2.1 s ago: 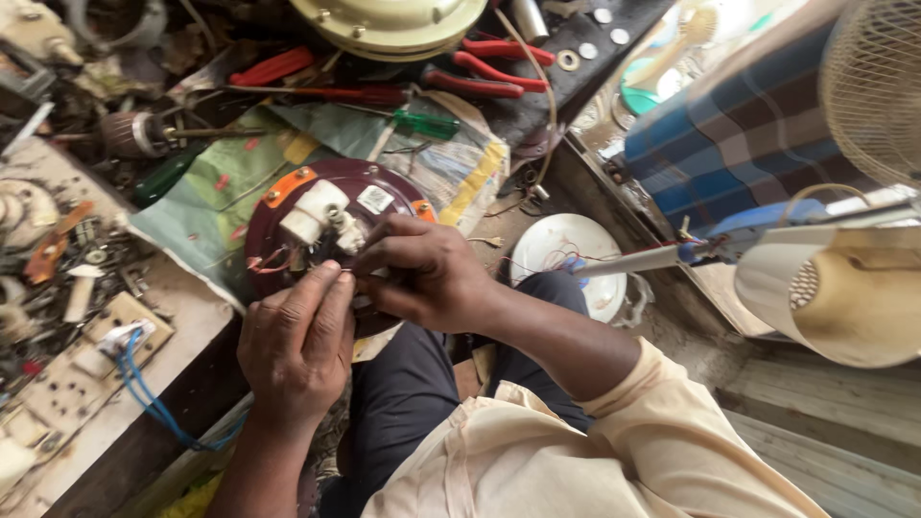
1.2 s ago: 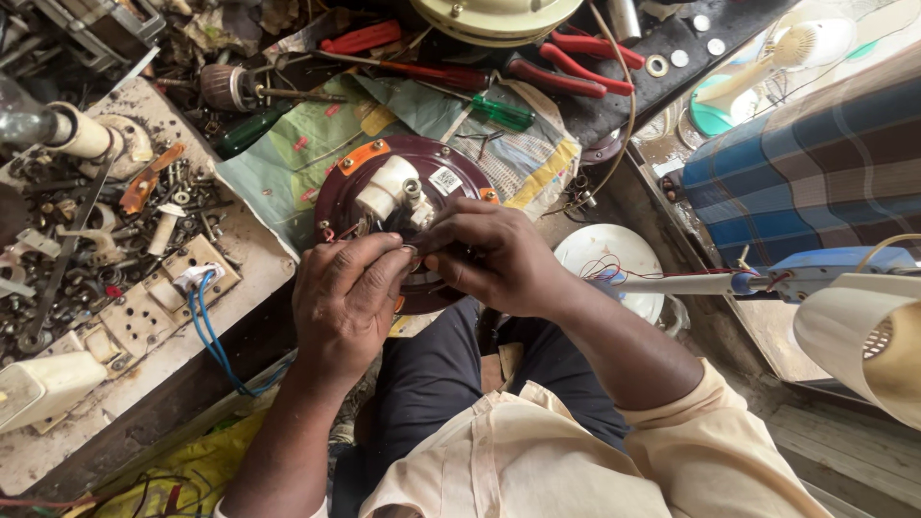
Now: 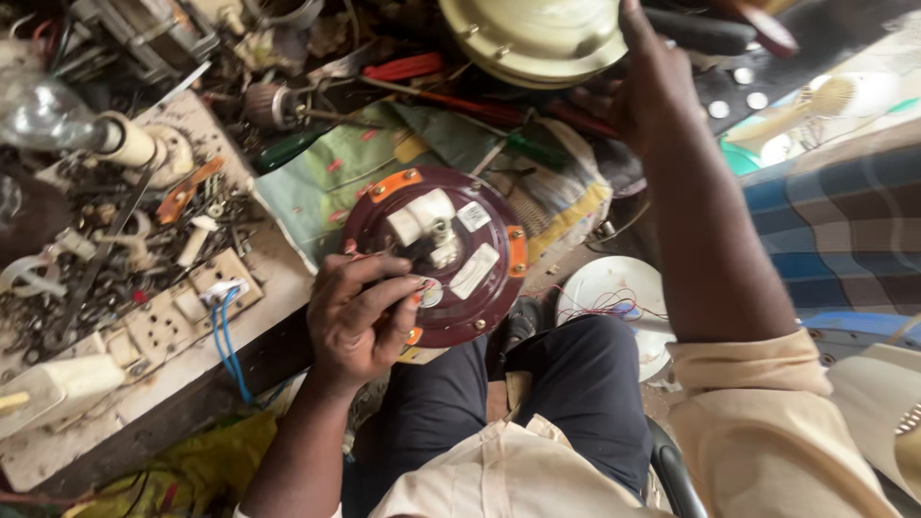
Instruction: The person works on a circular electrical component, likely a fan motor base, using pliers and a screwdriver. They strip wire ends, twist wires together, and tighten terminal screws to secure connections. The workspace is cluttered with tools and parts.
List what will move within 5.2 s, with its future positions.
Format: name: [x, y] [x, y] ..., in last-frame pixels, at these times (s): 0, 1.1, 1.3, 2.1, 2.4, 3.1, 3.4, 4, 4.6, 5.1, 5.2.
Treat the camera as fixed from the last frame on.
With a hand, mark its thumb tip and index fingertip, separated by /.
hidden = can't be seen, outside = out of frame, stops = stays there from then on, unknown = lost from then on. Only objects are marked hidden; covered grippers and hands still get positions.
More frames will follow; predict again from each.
red-handled cutting pliers: [638, 99] [638, 99] [638, 99] [609, 95] [611, 96] [593, 136] [552, 175] [539, 358] [499, 380] [495, 376] [497, 372]
thin motor lead wires: [417, 273] [409, 261] [409, 260] [429, 275] [424, 277] [431, 270] [433, 278] [453, 285] [461, 292] stops
left hand: [413, 292]/[414, 279] [407, 279]/[406, 266] [408, 279]/[406, 268] [422, 287]/[423, 277] [421, 291]/[419, 279] [417, 286]/[422, 270] [416, 291]/[422, 277] [451, 302]/[447, 289] stops
right hand: [632, 2]/[604, 22] [592, 53]/[581, 49] [609, 72]/[617, 60] [630, 109]/[620, 66] [632, 128]/[629, 62] [636, 148]/[633, 101] [583, 189]/[588, 162] [547, 367]/[536, 337] [518, 364]/[516, 346] [514, 359]/[516, 338] [517, 358]/[515, 333]

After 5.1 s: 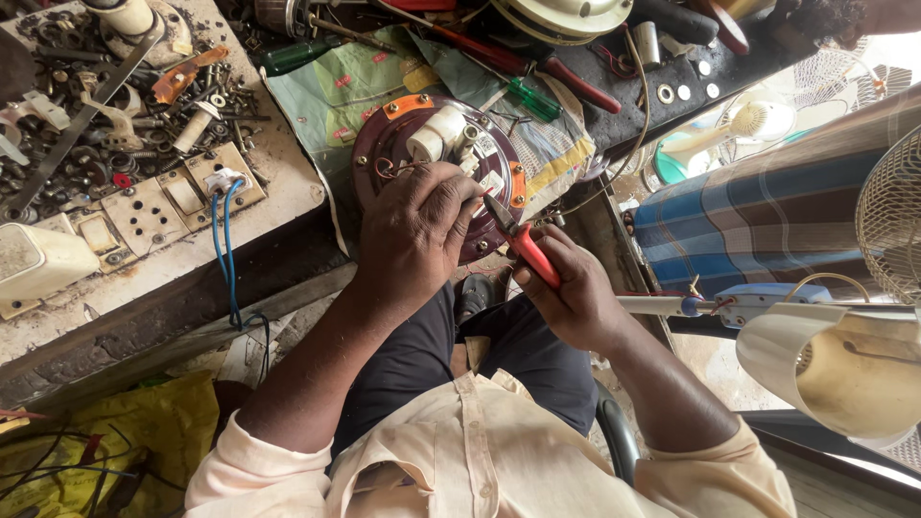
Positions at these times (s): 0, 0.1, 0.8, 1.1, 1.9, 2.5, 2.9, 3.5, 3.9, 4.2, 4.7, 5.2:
red-handled cutting pliers: [527, 248] [527, 246] [572, 234] [594, 265] [531, 278] [528, 226] [512, 215] [505, 215] [510, 217] [516, 201] [513, 205] [509, 210]
thin motor lead wires: [482, 191] [483, 189] [483, 177] [488, 180] [470, 177] [456, 167] [455, 167] [450, 160] [451, 154] [447, 147] [453, 157] [451, 160]
left hand: [478, 200]/[475, 184] [480, 200]/[474, 184] [479, 196]/[472, 180] [478, 204]/[483, 182] [483, 211]/[479, 191] [451, 180]/[450, 174] [445, 176]/[448, 173] [449, 168]/[444, 163] [450, 164]/[447, 164] [453, 161]/[447, 165] [455, 168]/[449, 165] [452, 170]/[442, 159]
right hand: [516, 274]/[517, 256] [517, 275]/[517, 250] [572, 271]/[563, 251] [584, 333]/[578, 257] [537, 321]/[521, 289] [526, 242]/[527, 188] [508, 238]/[507, 179] [503, 247]/[505, 189] [504, 244]/[509, 186] [518, 222]/[520, 169] [508, 236]/[506, 190] [501, 241]/[497, 197]

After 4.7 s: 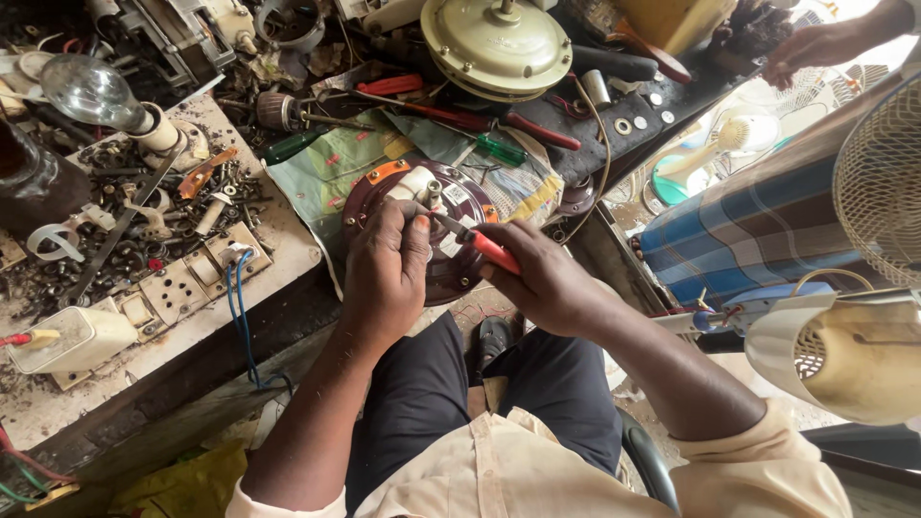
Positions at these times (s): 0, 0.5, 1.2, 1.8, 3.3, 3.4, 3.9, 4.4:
red-handled cutting pliers: [484, 245] [482, 250] [478, 242] [465, 232] [539, 223] [577, 210] [498, 200] [488, 181]
thin motor lead wires: [424, 211] [426, 215] [412, 206] [417, 205] hidden hidden [420, 242] [437, 244]
left hand: [427, 220]/[423, 219] [428, 223]/[417, 215] [409, 218]/[401, 213] [407, 211]/[401, 206] [441, 214]/[421, 213] [440, 214]/[424, 213] [422, 248]/[418, 239] [432, 254]/[433, 237]
right hand: [486, 273]/[478, 233] [481, 279]/[473, 241] [469, 268]/[460, 238] [461, 264]/[454, 228] [506, 248]/[501, 238] [560, 231]/[554, 234] [491, 220]/[510, 183] [456, 261]/[451, 238]

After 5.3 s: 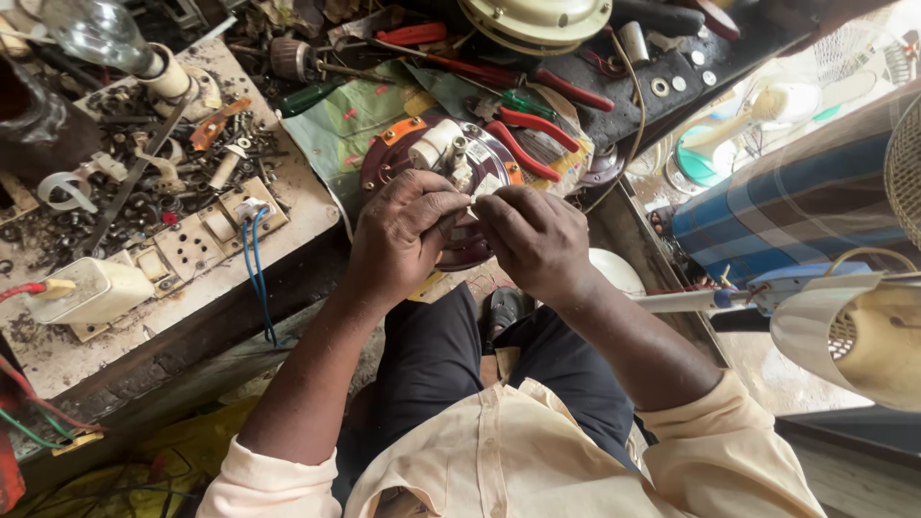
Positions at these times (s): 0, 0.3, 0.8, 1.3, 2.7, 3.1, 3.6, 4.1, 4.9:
thin motor lead wires: [472, 203] [474, 207] [470, 207] [473, 202] [434, 178] [430, 169] stops
left hand: [454, 212]/[465, 196] [459, 214]/[470, 199] [455, 215]/[463, 202] [454, 213]/[466, 197] [456, 208]/[448, 196] [441, 203]/[435, 194] [438, 199]/[434, 190] [440, 198]/[437, 185] [445, 195]/[441, 179]
right hand: [479, 221]/[482, 196] [491, 207]/[479, 220] [478, 224]/[477, 202] [481, 218]/[489, 193] [547, 104]/[561, 93] [536, 106]/[546, 85] [539, 106]/[545, 85] [537, 104]/[543, 82] [537, 112]/[533, 93]

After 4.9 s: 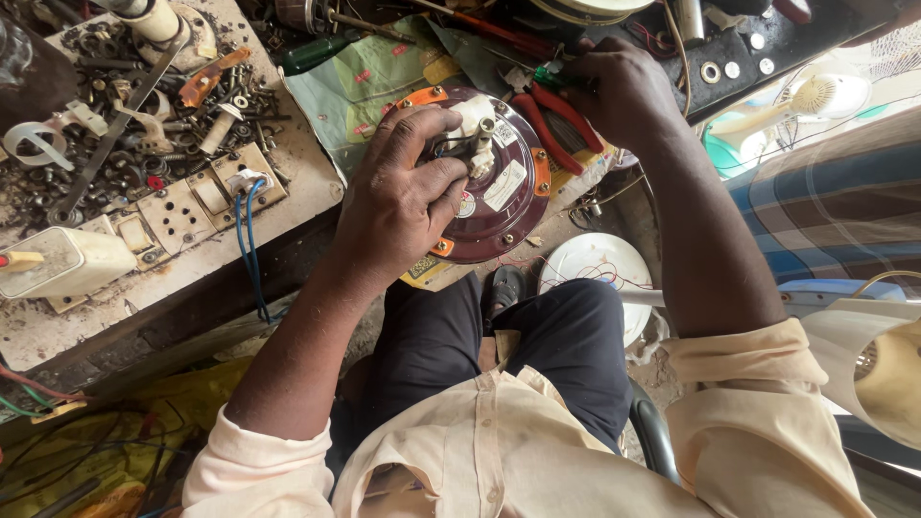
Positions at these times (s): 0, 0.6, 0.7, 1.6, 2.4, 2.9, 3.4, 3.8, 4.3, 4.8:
screwdriver with translucent bright green handle: [544, 73] [571, 256] [567, 261] [561, 260] [560, 254] [555, 241] [568, 230] [601, 220] [541, 240] [520, 270]
right hand: [569, 93]/[568, 71] [560, 256]/[571, 242] [542, 257]/[557, 245] [540, 254]/[538, 236] [527, 244]/[551, 228] [529, 241]/[552, 219] [530, 237]/[558, 218] [537, 219]/[562, 202] [545, 218]/[561, 209] [538, 231]/[549, 225]

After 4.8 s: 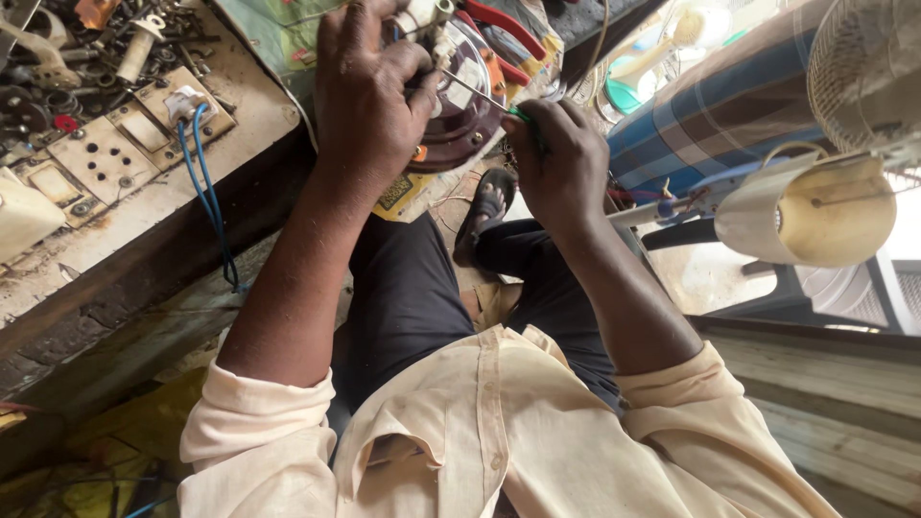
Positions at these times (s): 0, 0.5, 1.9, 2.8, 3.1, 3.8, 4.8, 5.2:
screwdriver with translucent bright green handle: [514, 114] [558, 183] outside outside stops
thin motor lead wires: [414, 37] hidden outside [412, 50] [411, 41] [422, 56] [458, 32] [458, 33]
left hand: [431, 77]/[418, 71] [445, 63]/[425, 44] [399, 35]/[378, 2] [374, 73]/[368, 40] [351, 116]/[354, 86] [375, 103]/[396, 81] [439, 68]/[448, 28] [441, 83]/[456, 32]
right hand: [509, 120]/[519, 111] [551, 190]/[561, 182] outside [426, 119]/[407, 72] [435, 97]/[423, 52] [447, 94]/[451, 75] [469, 110]/[474, 72] [474, 92]/[478, 59]

